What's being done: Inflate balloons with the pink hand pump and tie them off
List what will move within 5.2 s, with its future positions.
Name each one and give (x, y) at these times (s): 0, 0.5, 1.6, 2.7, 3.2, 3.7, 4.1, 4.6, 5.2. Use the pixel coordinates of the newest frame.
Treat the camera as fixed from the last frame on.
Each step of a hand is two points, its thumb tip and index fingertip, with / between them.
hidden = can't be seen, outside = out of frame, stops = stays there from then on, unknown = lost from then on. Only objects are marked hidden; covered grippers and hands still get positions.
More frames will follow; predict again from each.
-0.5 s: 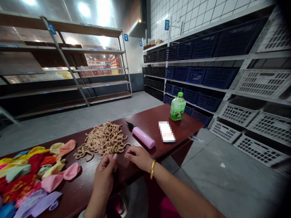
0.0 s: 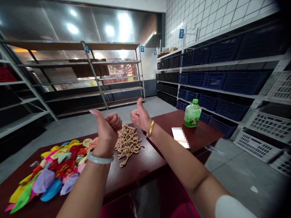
pink hand pump with black nozzle: (156, 140) (156, 140) (156, 140) (152, 137) (125, 131) (122, 136) (124, 136) (126, 134) (124, 131)
light pink balloon: hidden hidden hidden (116, 147) (89, 124) (90, 129) (90, 127) (92, 126) (94, 121)
left hand: (91, 109)/(110, 125) (88, 99)/(110, 114) (56, 181)/(75, 183) (116, 144)/(116, 141) (91, 124)/(93, 123) (92, 128)/(95, 128) (92, 128)/(95, 127) (96, 125)/(99, 126) (97, 123)/(105, 120)
right hand: (141, 98)/(139, 116) (137, 88)/(131, 106) unknown

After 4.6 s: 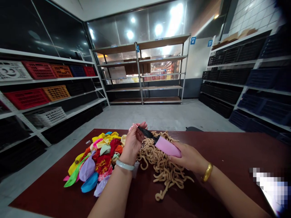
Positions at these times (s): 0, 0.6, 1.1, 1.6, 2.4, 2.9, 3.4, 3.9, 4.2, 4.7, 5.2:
pink hand pump with black nozzle: (166, 147) (169, 144) (168, 146) (167, 145) (165, 149) (167, 151) (176, 147) (178, 145) (174, 147) (175, 147) (173, 149)
light pink balloon: (133, 127) (135, 123) (134, 126) (134, 127) (118, 120) (109, 123) (132, 126) (113, 123) (133, 126) (106, 122) (111, 117)
left hand: (135, 123)/(139, 126) (138, 123)/(146, 121) (140, 124)/(142, 126) (140, 123)/(141, 127) (132, 123)/(132, 127) (129, 124)/(127, 129) (152, 129)/(152, 135) (131, 123)/(131, 127) (153, 129)/(153, 134) (130, 124)/(126, 128) (137, 124)/(134, 129)
right hand: (171, 157)/(168, 147) (172, 155)/(168, 143) (169, 158)/(166, 147) (169, 158)/(164, 139) (169, 160)/(163, 142) (172, 163)/(171, 151) (173, 153)/(176, 146) (176, 151)/(179, 144) (172, 153)/(175, 147) (174, 155)/(175, 146) (170, 157)/(172, 149)

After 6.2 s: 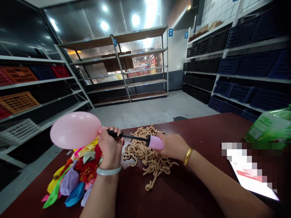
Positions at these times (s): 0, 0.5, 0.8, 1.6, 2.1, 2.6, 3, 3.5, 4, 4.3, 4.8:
light pink balloon: (76, 130) (106, 126) (100, 123) (108, 126) (81, 134) (108, 126) (80, 128) (104, 130) (80, 123) (84, 127) (105, 126)
left hand: (110, 125)/(108, 130) (131, 128)/(131, 133) (128, 127)/(127, 131) (137, 129)/(136, 134) (114, 127)/(112, 130) (136, 129)/(137, 133) (115, 126)/(113, 129) (131, 129)/(132, 133) (117, 125)/(116, 129) (118, 126)/(118, 130) (135, 129)/(136, 132)

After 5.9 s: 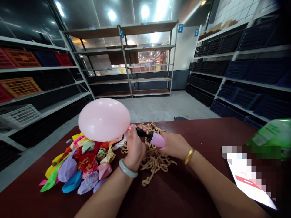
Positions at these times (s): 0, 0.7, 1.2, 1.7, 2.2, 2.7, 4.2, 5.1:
pink hand pump with black nozzle: (157, 139) (160, 140) (160, 138) (161, 138) (166, 136) (172, 130) (164, 128) (179, 150)
light pink balloon: (105, 120) (94, 124) (99, 121) (104, 117) (108, 102) (95, 109) (134, 105) (125, 106)
left hand: (136, 124)/(137, 128) (127, 123)/(129, 126) unknown
right hand: (160, 147)/(160, 139) (161, 149)/(162, 139) (159, 148)/(161, 138) (158, 147)/(161, 138) (162, 148)/(162, 138) (167, 136)/(172, 132) (165, 138)/(165, 140) (163, 125)/(162, 129)

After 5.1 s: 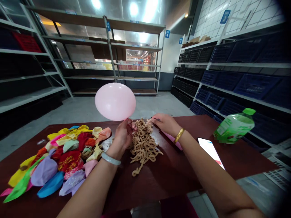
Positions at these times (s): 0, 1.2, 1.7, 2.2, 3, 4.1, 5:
light pink balloon: (115, 102) (123, 103) (116, 97) (133, 104) (115, 95) (110, 99) (125, 101)
short piece of tan rope: (149, 122) (129, 121) (130, 115) (122, 117) (119, 119) (121, 125) (130, 122)
left hand: (131, 120)/(130, 124) (133, 119)/(132, 125) (125, 117)/(121, 124) (132, 123)/(129, 126) (121, 118)/(117, 123) (128, 119)/(128, 119) unknown
right hand: (152, 120)/(151, 124) (132, 125)/(129, 122) (134, 109)/(136, 111) (108, 107)/(103, 105) (118, 120)/(116, 122) (122, 116)/(120, 118) (134, 122)/(134, 123)

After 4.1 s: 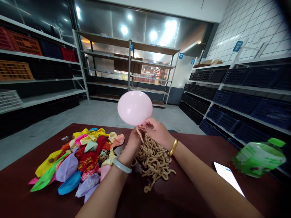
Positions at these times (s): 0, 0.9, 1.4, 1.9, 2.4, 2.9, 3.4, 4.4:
light pink balloon: (135, 108) (147, 112) (151, 113) (148, 116) (153, 112) (154, 111) (151, 113) (158, 115)
short piece of tan rope: (140, 134) (149, 132) (155, 134) (156, 134) (157, 138) (157, 139) (158, 140) hidden
right hand: (144, 126)/(142, 127) (152, 133)/(152, 133) (157, 133)/(156, 134) (158, 133)/(156, 134) (159, 133)/(158, 134) (158, 133)/(157, 135) (158, 134)/(158, 133) (175, 127)/(172, 128)

